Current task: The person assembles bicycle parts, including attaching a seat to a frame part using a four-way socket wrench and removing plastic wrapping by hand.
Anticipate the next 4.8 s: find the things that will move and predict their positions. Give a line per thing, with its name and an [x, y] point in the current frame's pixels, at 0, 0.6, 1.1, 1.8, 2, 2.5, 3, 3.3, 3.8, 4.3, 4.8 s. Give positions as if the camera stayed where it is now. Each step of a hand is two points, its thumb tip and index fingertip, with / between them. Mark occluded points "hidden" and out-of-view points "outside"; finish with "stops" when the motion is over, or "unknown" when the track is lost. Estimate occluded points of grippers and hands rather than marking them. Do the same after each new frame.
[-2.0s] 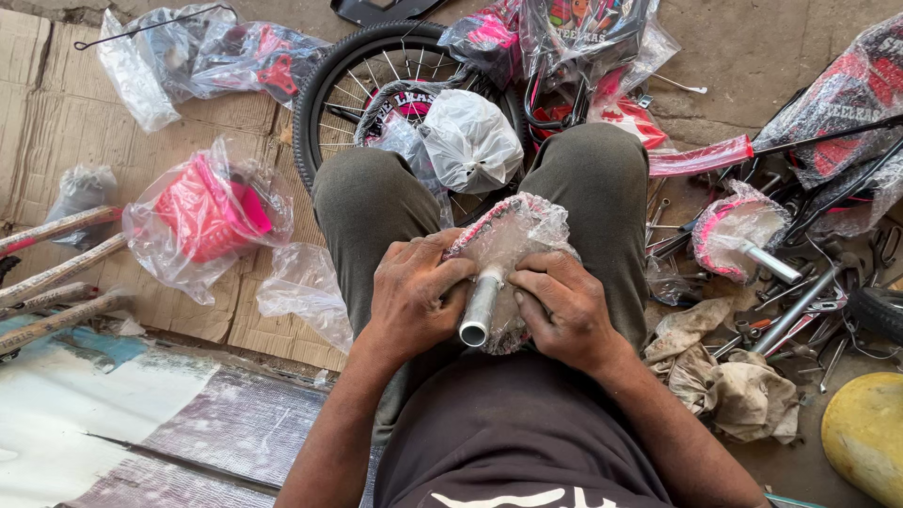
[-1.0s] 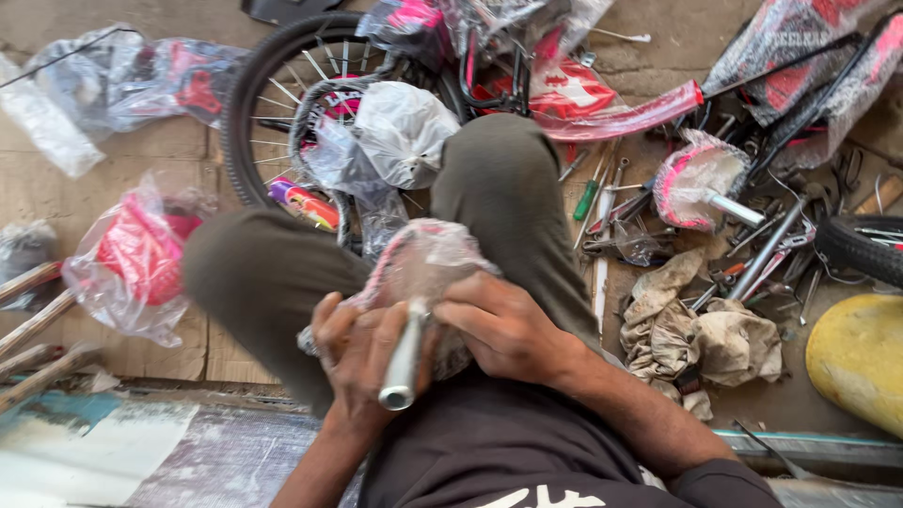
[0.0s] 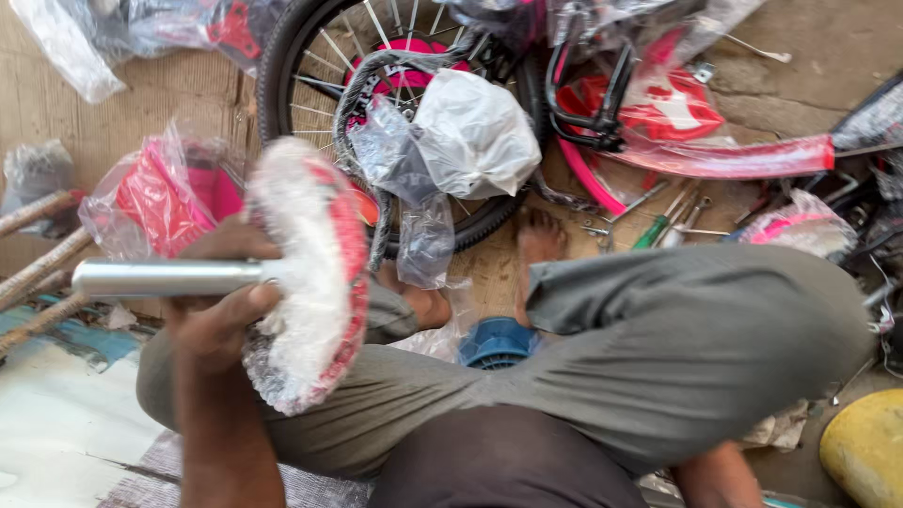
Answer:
bubble-wrapped bicycle seat with metal post: [301, 277] [187, 287] [504, 399] [496, 267] [489, 255] [545, 286] [541, 289] [551, 291] [555, 288] [549, 275] [550, 276]
red screwdriver: hidden hidden hidden hidden [570, 349] [698, 358] [719, 382] [716, 372] [694, 380] [703, 359] [696, 373]
left hand: [265, 299]/[264, 263] [203, 319]/[204, 287] [481, 405]/[474, 371] [474, 266]/[455, 229] [470, 261]/[452, 225] [499, 292]/[501, 260] [518, 307]/[487, 263] [528, 311]/[497, 272] [519, 306]/[484, 277] [509, 287]/[486, 262] [512, 290]/[486, 265]
right hand: [548, 177]/[558, 174] [592, 198]/[602, 196] [581, 312]/[592, 312] [605, 262]/[607, 255] [572, 299]/[582, 301] [708, 322]/[718, 298] [739, 454]/[763, 377] [751, 450]/[761, 377] [740, 447]/[752, 399] [810, 459]/[744, 402] [809, 451]/[740, 415]

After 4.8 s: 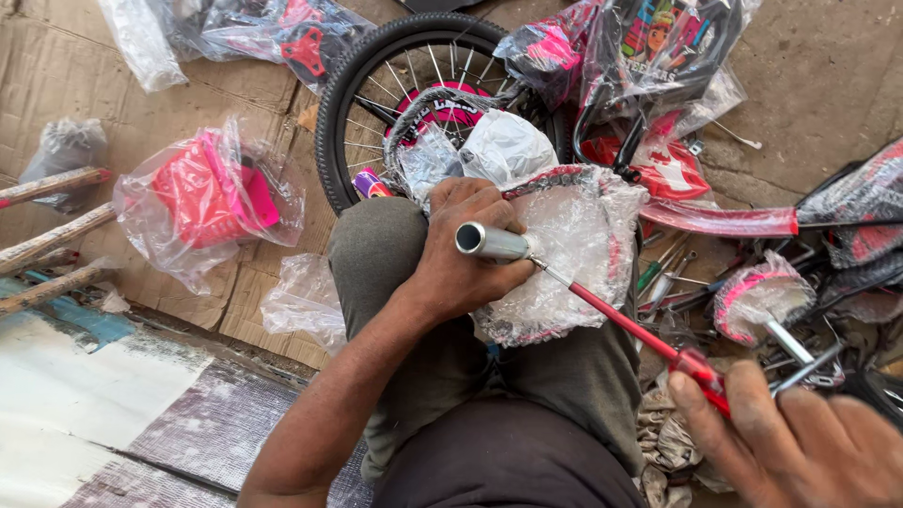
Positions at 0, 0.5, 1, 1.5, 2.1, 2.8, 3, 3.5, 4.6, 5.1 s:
red screwdriver: [656, 346] [664, 326] [654, 330] [652, 335] [650, 320] [661, 330] [670, 329] [661, 324] [657, 319] [687, 327]
right hand: [732, 405]/[686, 374] [731, 368]/[734, 311] [701, 385]/[706, 348] [706, 376]/[694, 331] [717, 385]/[690, 330] [709, 395]/[693, 330] [715, 385]/[717, 330] [718, 388]/[715, 330] [697, 369]/[692, 311] [710, 337]/[699, 304]

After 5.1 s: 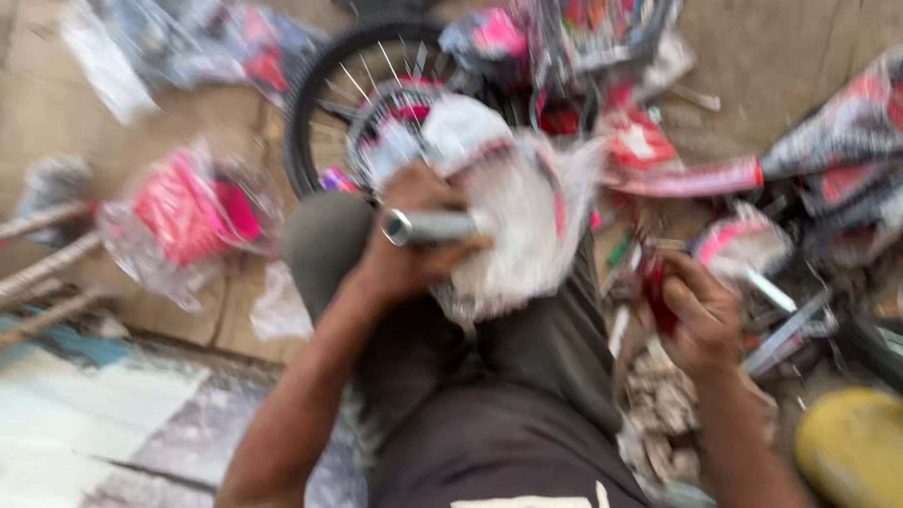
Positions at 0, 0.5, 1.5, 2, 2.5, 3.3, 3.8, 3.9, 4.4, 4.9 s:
bubble-wrapped bicycle seat with metal post: [508, 226] [579, 196] [440, 194] [480, 214] [733, 179] [620, 203] [503, 256] [499, 261] [515, 271] [463, 310]
plastic-wrapped printed backrest with black tube frame: [600, 49] [600, 49] [600, 49] [600, 49] [600, 50] [508, 116] [425, 231] [415, 235] [390, 274] [336, 321]
left hand: [484, 242]/[459, 211] [525, 217]/[517, 197] [476, 239]/[475, 213] [484, 266]/[488, 235] [570, 210]/[568, 161] [410, 225]/[390, 211] [400, 276]/[403, 238] [400, 290]/[405, 248] [417, 316]/[427, 265] [455, 343]/[422, 295]
right hand: [674, 288]/[661, 259] [602, 311]/[671, 243] [481, 248]/[471, 191] [499, 283]/[467, 246] [774, 155]/[797, 149] [685, 164]/[664, 147] [465, 222]/[493, 204] [461, 222]/[485, 196] [491, 209]/[500, 194] [447, 272]/[462, 216]

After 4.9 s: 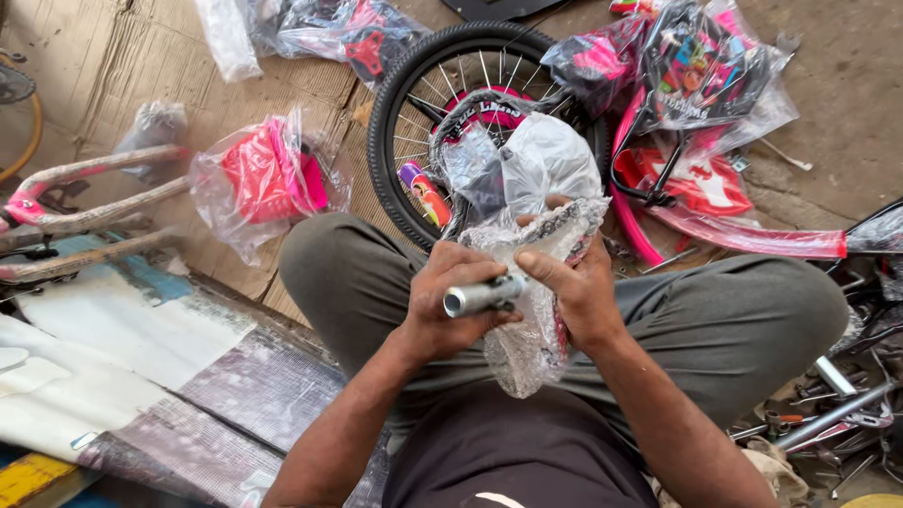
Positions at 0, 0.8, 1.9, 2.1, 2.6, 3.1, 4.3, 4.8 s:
bubble-wrapped bicycle seat with metal post: [533, 294] [561, 291] [541, 255] [542, 246] [353, 61] [414, 58] [441, 83] [440, 81]
plastic-wrapped printed backrest with black tube frame: [494, 240] [598, 140] [506, 106] [519, 102] [443, 97] [353, 90] [408, 13] [426, 5]
left hand: [519, 323]/[501, 270] [503, 291]/[555, 311] [524, 288]/[538, 284] [521, 279]/[535, 277] [375, 113]/[402, 111] [385, 86]/[415, 82] [430, 126]/[460, 128] [434, 125]/[453, 121]
right hand: [527, 255]/[550, 208] [567, 341]/[594, 303] [597, 285]/[605, 279] [598, 278]/[606, 269] [680, 318]/[685, 310] [612, 301]/[610, 295] [607, 298]/[607, 291] [616, 303]/[614, 293]

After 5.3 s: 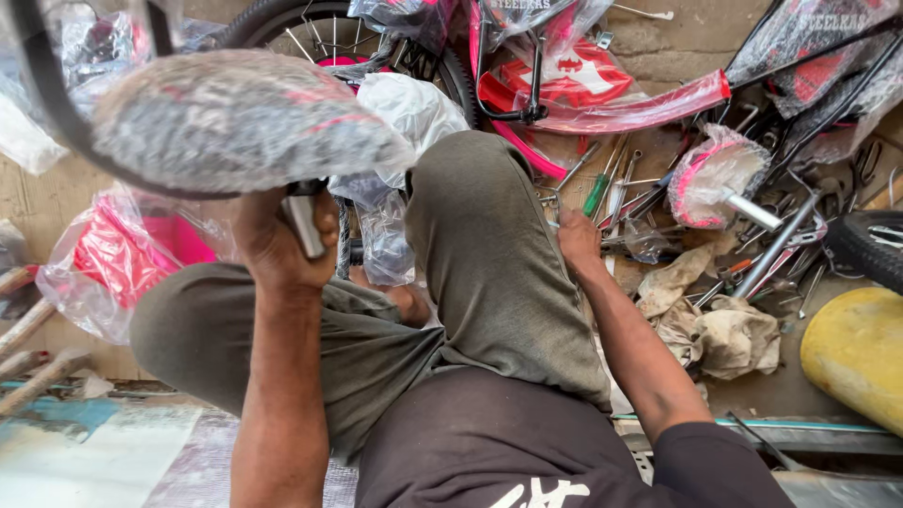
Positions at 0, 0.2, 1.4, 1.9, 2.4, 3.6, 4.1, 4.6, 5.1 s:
bubble-wrapped bicycle seat with metal post: [247, 124] [263, 124] [269, 138] [290, 133] [284, 137] [203, 155] [203, 142] [235, 154] [253, 142]
plastic-wrapped printed backrest with black tube frame: [85, 63] [104, 67] [89, 71] [109, 58] [117, 56] [9, 129] [32, 101] outside outside
left hand: [270, 172]/[288, 158] [280, 175]/[303, 168] [272, 186]/[308, 177] [285, 186]/[319, 174] [285, 188]/[317, 174] [258, 188]/[231, 161] [256, 181]/[237, 158] [278, 187]/[227, 159] [276, 182]/[268, 166]
right hand: [564, 222]/[562, 218] [572, 221]/[569, 218] [372, 162]/[358, 164] [351, 186]/[344, 183] [360, 194]/[349, 182] [629, 168]/[635, 152] [556, 243]/[552, 235] [558, 217]/[555, 212] [572, 207]/[573, 198]

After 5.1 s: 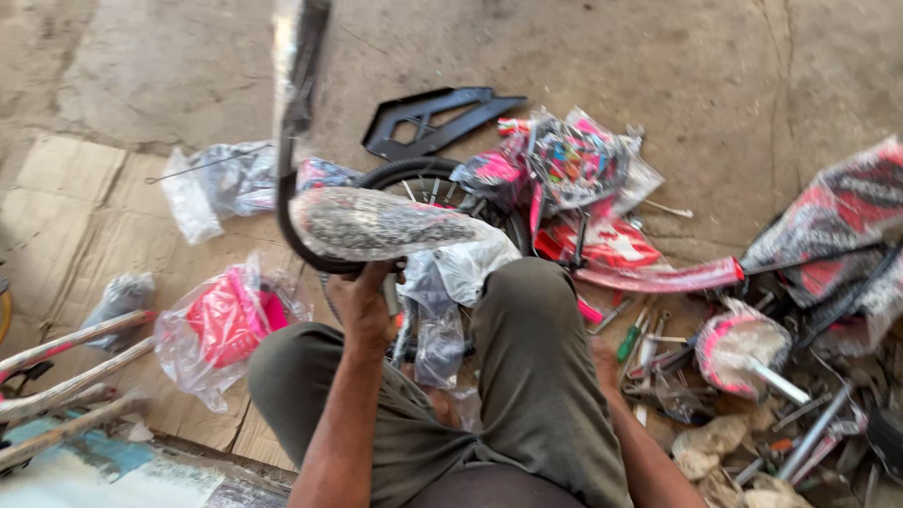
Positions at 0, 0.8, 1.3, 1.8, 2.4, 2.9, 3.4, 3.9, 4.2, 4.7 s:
bubble-wrapped bicycle seat with metal post: [381, 226] [418, 203] [424, 211] [413, 206] [419, 205] [433, 213] [432, 210] [436, 211] [445, 209] [445, 218]
plastic-wrapped printed backrest with black tube frame: [296, 99] [311, 138] [321, 130] [316, 133] [317, 139] [339, 136] stops
left hand: [387, 254]/[382, 244] [418, 237]/[420, 247] [417, 247]/[420, 250] [402, 246]/[414, 247] [409, 250]/[420, 247] [419, 247]/[424, 240] [418, 246]/[425, 242] [421, 253]/[431, 245] [429, 254]/[434, 243] [438, 258]/[434, 245]
right hand: [586, 347]/[588, 339] [432, 249]/[440, 244] [431, 258]/[435, 245] [438, 267]/[447, 233] [466, 259]/[467, 235] [432, 268]/[445, 254] [440, 269]/[444, 246] [434, 262]/[449, 253] [443, 263]/[454, 249] [451, 275]/[465, 268]

